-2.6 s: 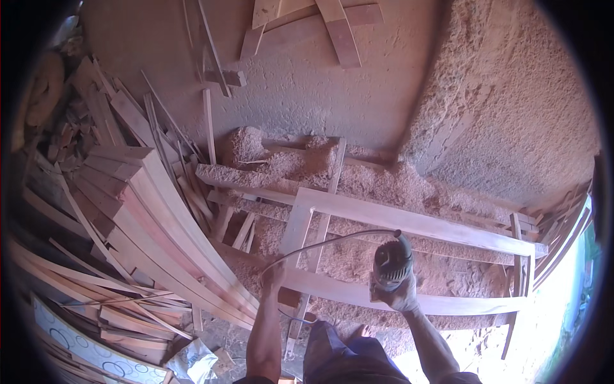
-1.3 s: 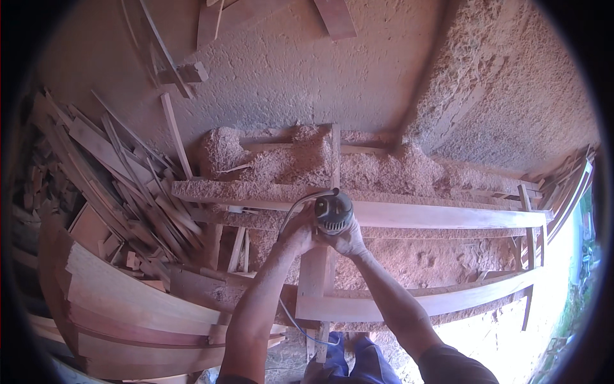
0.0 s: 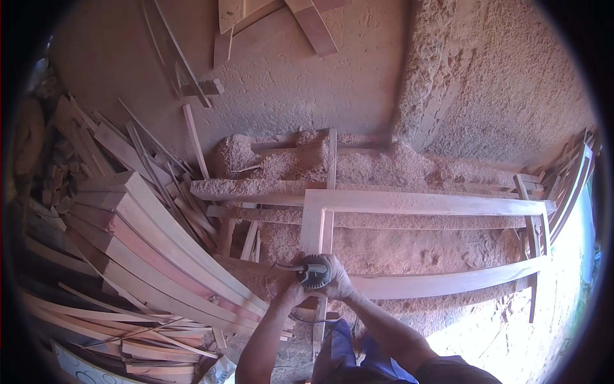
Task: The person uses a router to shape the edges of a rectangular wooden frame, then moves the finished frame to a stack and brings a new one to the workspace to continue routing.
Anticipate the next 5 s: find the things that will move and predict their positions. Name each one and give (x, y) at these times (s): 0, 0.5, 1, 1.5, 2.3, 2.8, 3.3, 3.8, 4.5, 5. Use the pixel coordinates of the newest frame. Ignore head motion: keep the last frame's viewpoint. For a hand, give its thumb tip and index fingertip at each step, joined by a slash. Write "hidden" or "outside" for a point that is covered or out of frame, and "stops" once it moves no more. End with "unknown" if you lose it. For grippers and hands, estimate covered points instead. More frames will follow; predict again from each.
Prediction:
corded handheld wood router: (315, 273) (309, 272) (316, 235) (318, 203) (312, 199) (353, 199) (340, 201) (321, 215) (313, 266) (304, 266)
left hand: (322, 291)/(310, 264) (323, 292)/(311, 268) (322, 295)/(294, 261) (322, 293)/(294, 259) unknown
right hand: (308, 292)/(312, 258) (306, 285)/(313, 257) (308, 250)/(317, 222) (312, 222)/(322, 198) (313, 219)/(325, 196) (337, 211)/(356, 199) (323, 216)/(340, 200) (309, 233)/(318, 210) (309, 285)/(300, 257) (314, 288)/(291, 259)

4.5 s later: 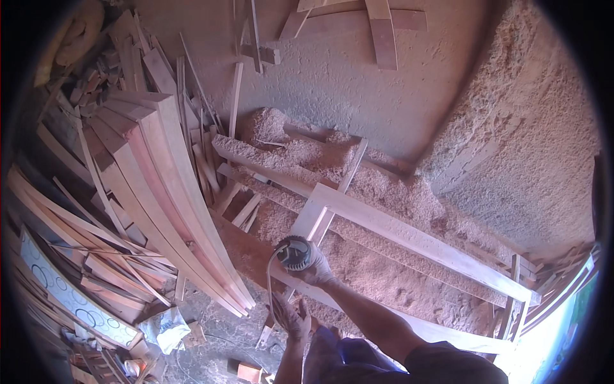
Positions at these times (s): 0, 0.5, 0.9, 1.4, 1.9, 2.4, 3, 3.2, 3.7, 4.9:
corded handheld wood router: (296, 253) (287, 251) (289, 254) (306, 263) (346, 283) (386, 300) (405, 308) (400, 306) (392, 299) (358, 282)
left hand: (304, 299)/(273, 290) (303, 272)/(285, 251) (310, 276)/(287, 257) (327, 283)/(307, 266) (357, 301)/(338, 285) (391, 313)/(382, 304) (364, 310)/(346, 304) (360, 308)/(343, 302) (356, 303)/(341, 297) (346, 308)/(332, 303)
right hand: (284, 270)/(287, 240) (287, 275)/(279, 239) (296, 282)/(277, 246) (315, 289)/(299, 258) (354, 307)/(340, 279) (385, 321)/(374, 295) (400, 323)/(388, 304) (393, 314)/(382, 300) (382, 296)/(376, 287) (349, 305)/(343, 286)

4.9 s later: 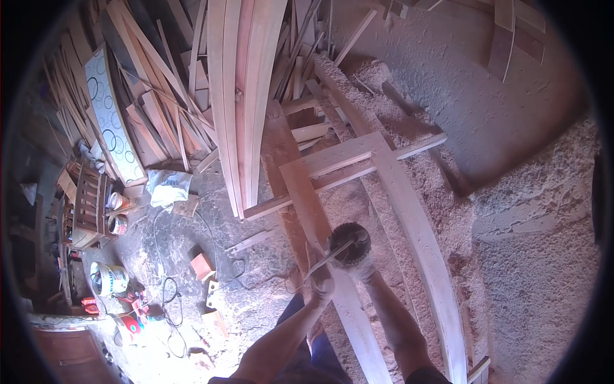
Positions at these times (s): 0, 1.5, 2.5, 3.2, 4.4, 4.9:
corded handheld wood router: (350, 245) (330, 188) (317, 159) (315, 160) (323, 207) (347, 270)
left hand: (321, 260)/(313, 245) (325, 263)/(313, 248) (325, 262)/(309, 246) (325, 263)/(309, 248) (327, 242)/(320, 207) (346, 295)/(347, 272)
right hand: (326, 260)/(335, 238) (308, 211)/(316, 184) (297, 187)/(305, 165) (296, 188)/(308, 164) (311, 235)/(311, 206) (337, 298)/(346, 256)

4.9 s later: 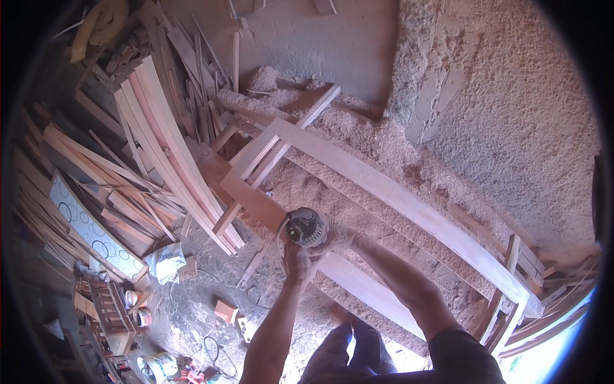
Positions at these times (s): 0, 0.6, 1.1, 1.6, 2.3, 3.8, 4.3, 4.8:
corded handheld wood router: (307, 228) (338, 253) (384, 286) (419, 308) (423, 323) (375, 284) (361, 273) (348, 263)
left hand: (323, 252)/(309, 231) (357, 278)/(345, 257) (401, 304)/(386, 284) (428, 323)/(409, 304) (369, 295)/(355, 286) (362, 301)/(350, 291) stops
right hand: (310, 255)/(298, 218) (342, 281)/(332, 246) (386, 310)/(379, 277) (412, 326)/(415, 297) (413, 336)/(421, 309) (368, 300)/(368, 273) (354, 291)/(354, 261) (344, 276)/(343, 254)

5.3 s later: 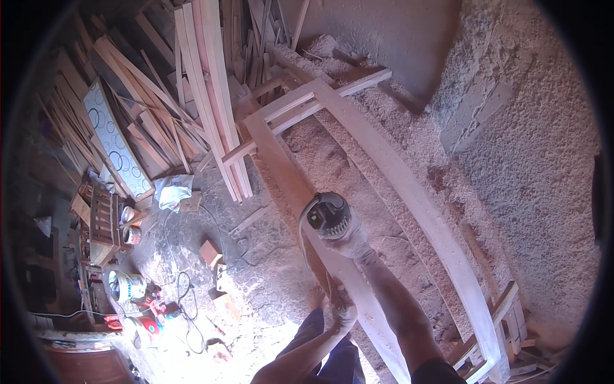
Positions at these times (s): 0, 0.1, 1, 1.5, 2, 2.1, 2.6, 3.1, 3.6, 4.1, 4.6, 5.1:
corded handheld wood router: (329, 217) (326, 214) (318, 187) (354, 270) (378, 303) (375, 302) (386, 308) (404, 335) (419, 362) (430, 374) (424, 371) (416, 354)
left hand: (341, 287)/(328, 273) (342, 287)/(329, 273) (333, 258)/(302, 236) (359, 299)/(357, 270) (383, 330)/(377, 302) (378, 329)/(376, 303) (390, 336)/(376, 304) (399, 350)/(392, 329) (409, 376)/(407, 360) (399, 374)/(393, 364) (385, 347)/(379, 342) (387, 352)/(378, 346)
right hand: (319, 237)/(330, 208) (316, 235)/(328, 205) (307, 218)/(316, 188) (350, 299)/(359, 263) (373, 332)/(384, 300) (372, 333)/(383, 301) (376, 338)/(385, 305) (391, 361)/(405, 327) (406, 382)/(422, 354) (413, 382)/(420, 371) (410, 378)/(416, 368) (397, 362)/(408, 348)

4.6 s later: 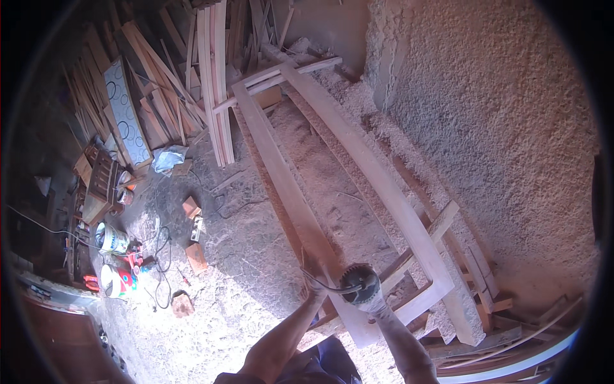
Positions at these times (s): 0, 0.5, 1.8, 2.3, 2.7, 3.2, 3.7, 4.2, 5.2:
corded handheld wood router: (360, 285) (349, 262) (315, 196) (305, 171) (324, 220) (352, 270) (367, 301) (375, 314) (379, 307)
left hand: (323, 267)/(315, 255) (323, 267)/(314, 256) (317, 263)/(309, 253) (313, 249)/(294, 231) (327, 239)/(314, 214) (336, 272)/(335, 257) (366, 314)/(351, 291) (377, 331)/(358, 309) (325, 278)/(318, 267)
right hand: (345, 292)/(349, 276) (331, 272)/(338, 249) (301, 220)/(311, 197) (293, 202)/(302, 176) (313, 246)/(318, 214) (337, 295)/(343, 254) (351, 322)/(358, 288) (362, 336)/(360, 305) (354, 318)/(365, 299)

